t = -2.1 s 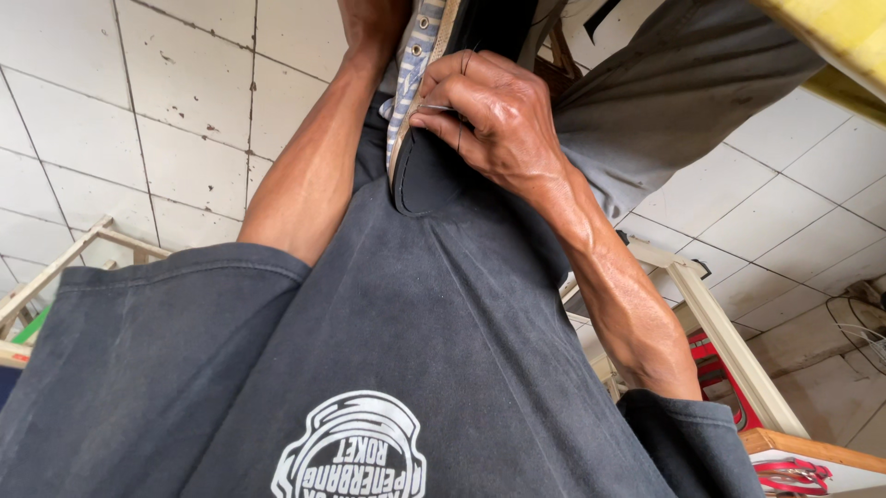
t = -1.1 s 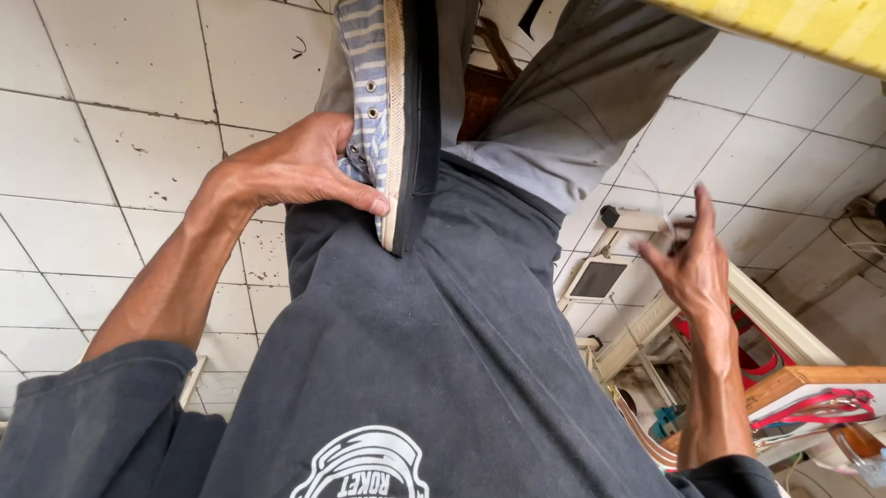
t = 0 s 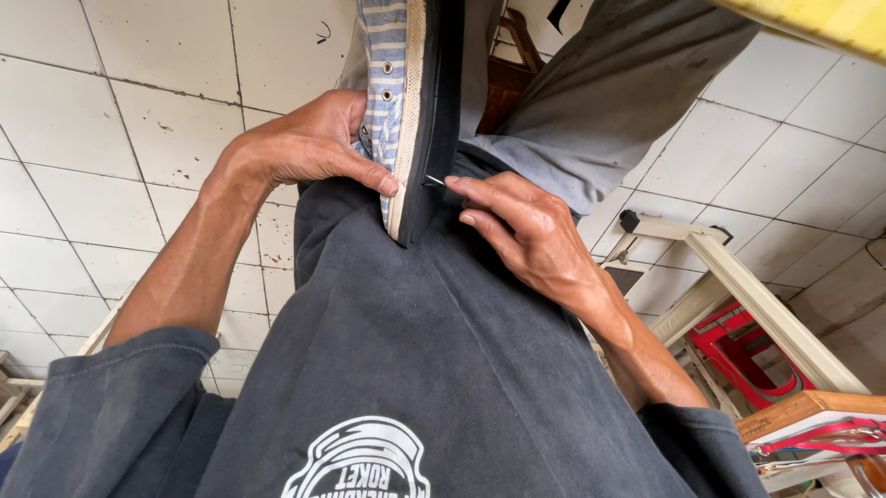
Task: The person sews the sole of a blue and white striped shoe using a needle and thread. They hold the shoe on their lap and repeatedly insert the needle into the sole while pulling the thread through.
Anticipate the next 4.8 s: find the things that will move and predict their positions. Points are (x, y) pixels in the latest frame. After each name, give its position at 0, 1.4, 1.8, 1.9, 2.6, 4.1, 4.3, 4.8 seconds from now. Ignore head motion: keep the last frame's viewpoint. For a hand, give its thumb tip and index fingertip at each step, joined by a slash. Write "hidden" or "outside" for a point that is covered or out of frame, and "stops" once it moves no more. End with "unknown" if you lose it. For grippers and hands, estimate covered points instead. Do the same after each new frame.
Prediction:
blue and white striped shoe: (410, 100) (431, 94) (428, 83) (427, 83) (411, 92) (414, 103) (405, 109) (429, 98)
sewing awl needle with handle: (440, 181) (456, 181) (461, 178) (459, 178) (490, 156) (483, 173) (475, 175) (491, 169)
left hand: (398, 193)/(418, 145) (413, 209)/(406, 162) (415, 210)/(400, 159) (415, 212)/(399, 160) (329, 133)/(321, 115) (424, 180)/(422, 183) (411, 185)/(412, 187) (415, 169)/(410, 177)
right hand: (466, 215)/(451, 180) (462, 197)/(461, 189) (445, 179)/(444, 172) (444, 179)/(445, 172) (473, 168)/(480, 160) (474, 193)/(475, 175) (469, 192)/(473, 175) (471, 188)/(472, 163)

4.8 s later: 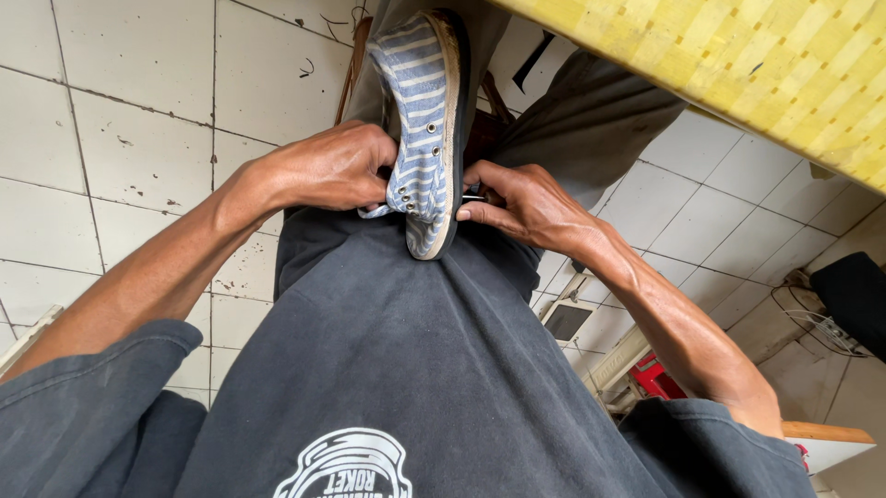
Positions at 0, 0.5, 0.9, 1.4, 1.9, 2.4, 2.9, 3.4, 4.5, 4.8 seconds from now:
blue and white striped shoe: (426, 133) (431, 128) (426, 128) (435, 144) (390, 134) (397, 132) stops
sewing awl needle with handle: (478, 198) (495, 190) (481, 201) (469, 260) (465, 196) (474, 208) (448, 218) (597, 233) (486, 211) (490, 209)
thin black thread: hidden hidden hidden hidden (437, 198) (441, 203) (438, 209) (514, 206) (444, 211) (492, 171)
left hand: (410, 193)/(403, 200) (405, 187)/(392, 190) (362, 107)/(358, 137) (427, 200)/(398, 207) (393, 168)/(362, 174) (404, 160)/(351, 172) (409, 160)/(357, 173) (405, 160)/(362, 169) (385, 159)/(342, 167) (384, 154)/(331, 166)
right hand: (459, 213)/(460, 192) (464, 208)/(474, 186) (463, 206)/(476, 216) (432, 256)/(458, 269) (476, 203)/(459, 211) (483, 219)/(484, 210) (457, 227)/(457, 219) (628, 217)/(637, 210) (468, 223)/(464, 219) (444, 227)/(445, 191)

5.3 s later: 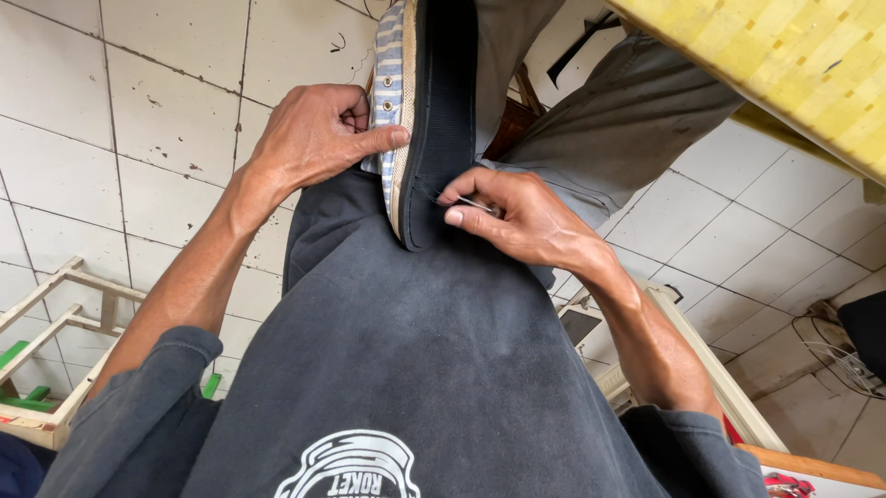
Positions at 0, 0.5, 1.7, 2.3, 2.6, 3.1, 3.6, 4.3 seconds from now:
blue and white striped shoe: (422, 107) (420, 108) (419, 106) (433, 112) (435, 111) (451, 109) (450, 110) (466, 115)
sewing awl needle with handle: (482, 208) (467, 183) (408, 167) (488, 198) (491, 200) (496, 203) (469, 183) (491, 189)
thin black thread: (432, 199) (490, 158) (457, 144) (453, 189) (453, 197) (647, 137) stops
left hand: (409, 134)/(353, 139) (327, 107)/(284, 139) (358, 30)/(348, 44) (423, 184)/(429, 127) (414, 211)/(441, 169) (437, 206)/(450, 161) (425, 194)/(444, 161) (440, 205)/(439, 160)
right hand: (448, 212)/(446, 208) (463, 177)/(452, 173) (395, 157)/(410, 157) (496, 191)/(505, 192) (636, 325)/(670, 321) (516, 235)/(513, 207) (490, 209)/(479, 184) (501, 205)/(503, 197)

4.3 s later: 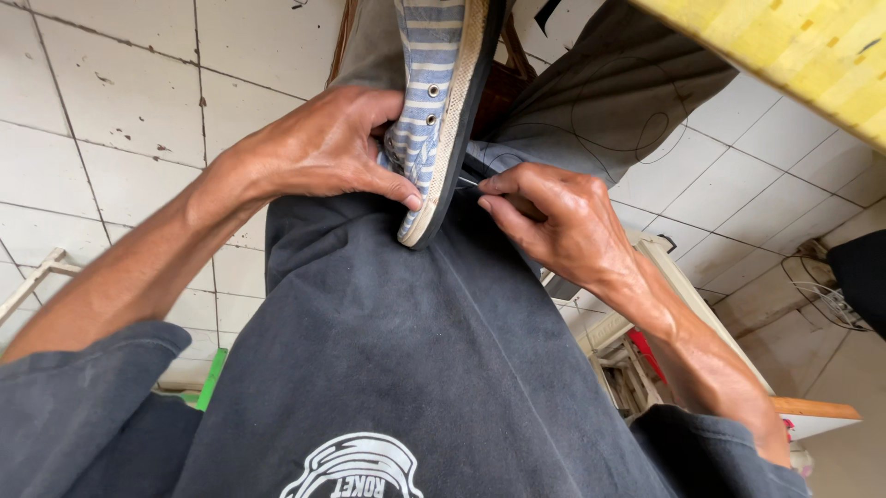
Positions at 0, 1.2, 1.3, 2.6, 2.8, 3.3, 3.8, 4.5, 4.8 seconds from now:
blue and white striped shoe: (440, 102) (410, 92) (420, 96) (415, 103) (433, 95) (419, 88) (410, 86) (383, 80) (385, 83)
sewing awl needle with handle: (473, 184) (498, 151) (503, 156) (482, 170) (494, 163) (508, 167) (487, 190) (446, 167) (435, 166)
thin black thread: (616, 131) (616, 131) (616, 131) (616, 131) (616, 131) (616, 131) (530, 157) (419, 189) (411, 188)
left hand: (420, 204)/(415, 151) (378, 172)/(385, 124) (342, 140)/(340, 111) (407, 174)/(407, 179) (417, 167)/(406, 180) (357, 107)/(349, 125) (429, 135)/(399, 143) (379, 98)/(345, 124) (385, 101)/(339, 124)
right hand: (485, 201)/(487, 191) (471, 167)/(474, 160) (480, 166)/(486, 163) (469, 186)/(472, 167) (475, 180)/(479, 155) (473, 173)/(490, 173) (448, 178)/(475, 196) (465, 170)/(456, 180) (452, 172)/(447, 185)

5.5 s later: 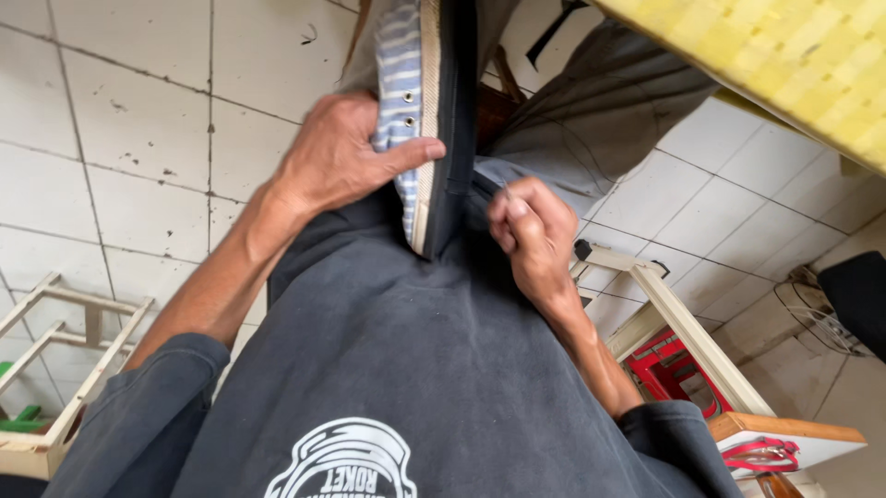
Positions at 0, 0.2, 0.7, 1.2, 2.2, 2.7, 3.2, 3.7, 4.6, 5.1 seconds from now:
blue and white striped shoe: (425, 116) (419, 112) (420, 109) (422, 110) (423, 109) (420, 106) (422, 105) (414, 103) (405, 81) (411, 84)
sewing awl needle with handle: (508, 198) (483, 176) (489, 198) (471, 163) (460, 201) (483, 189) (506, 178) (493, 187) (401, 136) (406, 147)
left hand: (443, 152)/(394, 159) (433, 142)/(373, 147) (428, 138)/(356, 143) (427, 140)/(362, 143) (430, 135)/(364, 137) (424, 130)/(362, 140) (429, 128)/(364, 143) (364, 113)/(318, 125) outside/(310, 9) unknown
right hand: (515, 203)/(496, 220) (504, 183)/(489, 197) (515, 204)/(508, 216) (497, 172)/(491, 180) (483, 205)/(479, 217) (715, 231)/(711, 234) (529, 185)/(516, 181) (466, 199)/(464, 195) (382, 131)/(382, 126) (423, 124)/(405, 127)

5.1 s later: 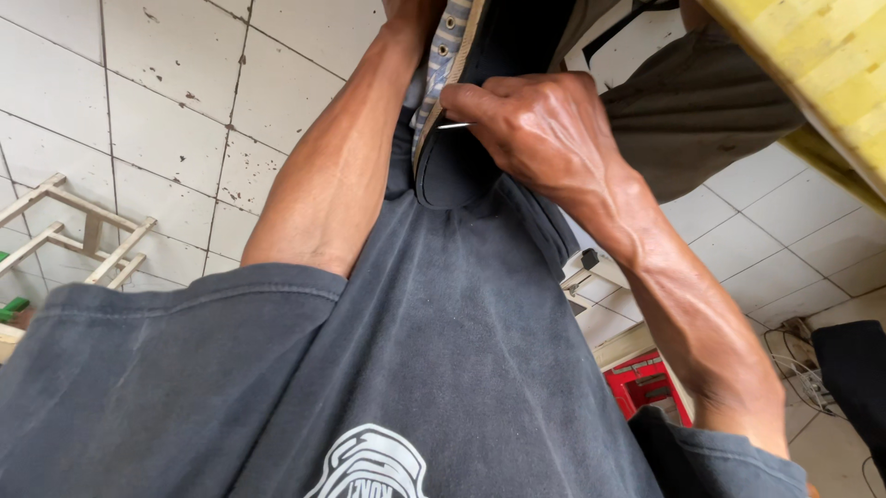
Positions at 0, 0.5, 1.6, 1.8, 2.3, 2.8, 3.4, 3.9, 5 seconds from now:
blue and white striped shoe: (473, 58) (474, 74) (482, 68) (485, 67) (495, 76) (514, 80) (508, 65) (458, 100) (472, 94)
sewing awl needle with handle: (457, 126) (479, 138) (496, 143) (488, 142) (503, 148) (517, 148) (522, 151) (531, 176) (529, 172)
right hand: (481, 105)/(461, 104) (464, 123)/(454, 112) (509, 189)/(507, 142) (502, 187)/(497, 144) (517, 186)/(513, 155) (521, 166)/(520, 154) (500, 149)/(500, 134) (503, 179)/(509, 170) (507, 193)/(513, 169)

